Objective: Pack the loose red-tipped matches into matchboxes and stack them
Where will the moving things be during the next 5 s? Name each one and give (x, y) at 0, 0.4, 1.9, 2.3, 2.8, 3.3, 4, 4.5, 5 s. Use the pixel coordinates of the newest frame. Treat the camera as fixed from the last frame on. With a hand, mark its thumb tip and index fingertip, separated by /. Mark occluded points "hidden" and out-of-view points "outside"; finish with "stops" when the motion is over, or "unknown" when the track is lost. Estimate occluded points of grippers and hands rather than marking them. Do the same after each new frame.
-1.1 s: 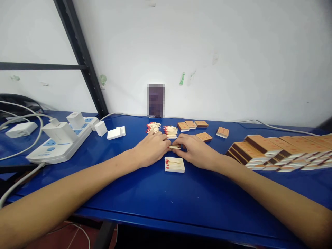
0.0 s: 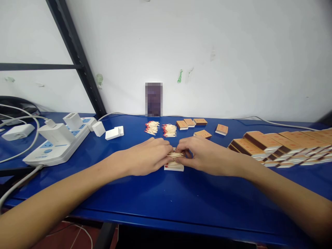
white matchbox tray with matches: (174, 167) (174, 167) (174, 167) (174, 167) (174, 166) (171, 160) (173, 162) (174, 163) (177, 169)
bunch of red-tipped matches: (175, 154) (174, 159) (174, 162) (174, 164) (172, 161) (171, 159) (173, 161) (174, 162) hidden
left hand: (174, 159)/(167, 162) (175, 163)/(166, 164) (172, 166)/(172, 164) (175, 167)/(170, 166) (176, 168)/(167, 168) (171, 167)/(166, 164) (173, 169)/(172, 165) (176, 176)/(169, 167) (178, 183)/(171, 172)
right hand: (175, 158)/(185, 164) (173, 165)/(184, 166) (178, 163)/(178, 167) (179, 166)/(180, 167) (178, 164)/(182, 166) (178, 162)/(181, 165) (178, 168)/(179, 166) (180, 170)/(180, 166) (181, 166)/(184, 173)

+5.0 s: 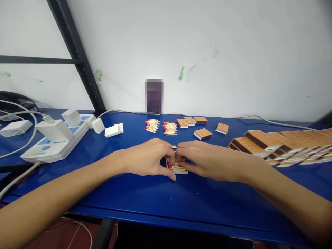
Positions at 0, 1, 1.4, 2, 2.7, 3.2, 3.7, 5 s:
few red-tipped matches: (174, 147) (172, 147) (171, 149) (168, 149) (177, 155) hidden hidden hidden
left hand: (178, 181)/(171, 170) (169, 147)/(167, 146) (165, 148)/(163, 151) (165, 149)/(160, 152) (173, 157)/(168, 160) (173, 152)/(170, 153) (164, 151)/(161, 152) (160, 131)/(155, 134)
right hand: (181, 164)/(184, 171) (178, 153)/(184, 156) (185, 149)/(187, 152) (176, 147)/(175, 145) (184, 156)/(189, 161) (183, 158)/(189, 161) (178, 171)/(183, 164) (176, 137)/(171, 137)

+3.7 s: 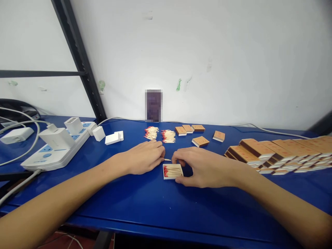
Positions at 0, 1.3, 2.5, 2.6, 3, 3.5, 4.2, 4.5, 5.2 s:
left hand: (164, 159)/(161, 160) (160, 139)/(155, 142) (163, 149)/(164, 142) (163, 149)/(164, 142) (163, 149)/(164, 142) (163, 149)/(163, 143) (163, 149)/(168, 139) (163, 149)/(168, 141) (166, 149)/(166, 145)
right hand: (177, 180)/(182, 172) (175, 145)/(171, 144) (173, 145)/(170, 144) (173, 145)/(170, 144) (173, 145)/(171, 147) (174, 145)/(170, 141) (174, 146)/(168, 140) (174, 146)/(169, 139) (173, 147)/(173, 148)

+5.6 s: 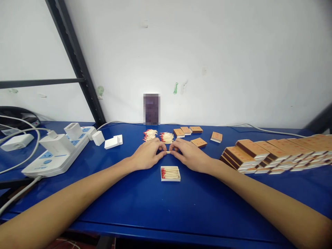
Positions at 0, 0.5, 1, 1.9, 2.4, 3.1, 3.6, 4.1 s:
small bunch of red-tipped matches: (168, 152) (168, 153) (169, 152) (172, 168) (170, 170) (171, 170) hidden hidden
left hand: (166, 152)/(165, 153) (165, 152)/(165, 154) (166, 152)/(164, 155) (169, 171)/(163, 175) (171, 176)/(163, 171) (168, 182)/(165, 172) (167, 181)/(174, 170) (168, 179)/(171, 169)
right hand: (172, 152)/(171, 153) (171, 153)/(171, 154) (172, 153)/(172, 154) (175, 169)/(179, 175) (177, 171)/(181, 174) (178, 170)/(178, 171) (176, 167)/(173, 166) (176, 166)/(174, 167)

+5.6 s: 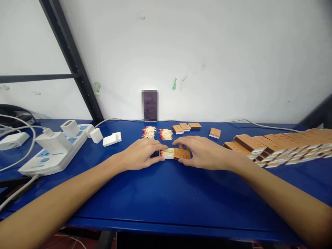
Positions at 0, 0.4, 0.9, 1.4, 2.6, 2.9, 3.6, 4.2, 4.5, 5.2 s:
orange matchbox sleeve: (182, 154) (174, 157) (168, 166) (239, 133) hidden hidden hidden hidden hidden hidden
empty white matchbox tray: (110, 139) (110, 139) (110, 139) (110, 139) (117, 138) (156, 151) (164, 167) stops
left hand: (164, 159)/(168, 150) (170, 166)/(170, 150) (168, 183)/(151, 162) (170, 164)/(160, 165) (118, 144)/(121, 134) (161, 159)/(158, 146) (157, 147)/(161, 146) (159, 149)/(163, 147) (159, 149)/(164, 149) (162, 150)/(165, 147)
right hand: (181, 159)/(173, 146) (173, 163)/(166, 148) (169, 176)/(158, 163) (229, 134)/(237, 136) (177, 135)/(176, 135) (173, 142)/(169, 140) (172, 144)/(171, 145) (171, 149)/(168, 149) (169, 150)/(168, 152) (172, 140)/(167, 141)

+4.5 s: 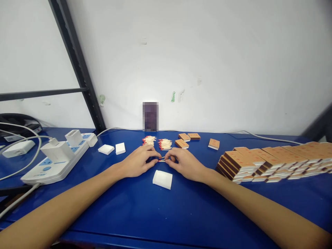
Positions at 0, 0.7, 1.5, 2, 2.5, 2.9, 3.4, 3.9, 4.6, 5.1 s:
left hand: (158, 160)/(163, 160) (161, 161)/(164, 158) (159, 164)/(164, 156) (160, 161)/(162, 160) (160, 163)/(163, 162) (154, 153)/(159, 154) (155, 155)/(161, 151) (156, 156)/(162, 152) (157, 157)/(161, 157) (160, 158)/(161, 160)
right hand: (168, 161)/(167, 163) (171, 151)/(167, 152) (170, 156)/(166, 157) (168, 159)/(168, 160) (172, 152)/(167, 150) (172, 153)/(167, 152) (171, 154)/(167, 154) (170, 154)/(170, 156) (169, 158)/(168, 161) (168, 159)/(168, 163)

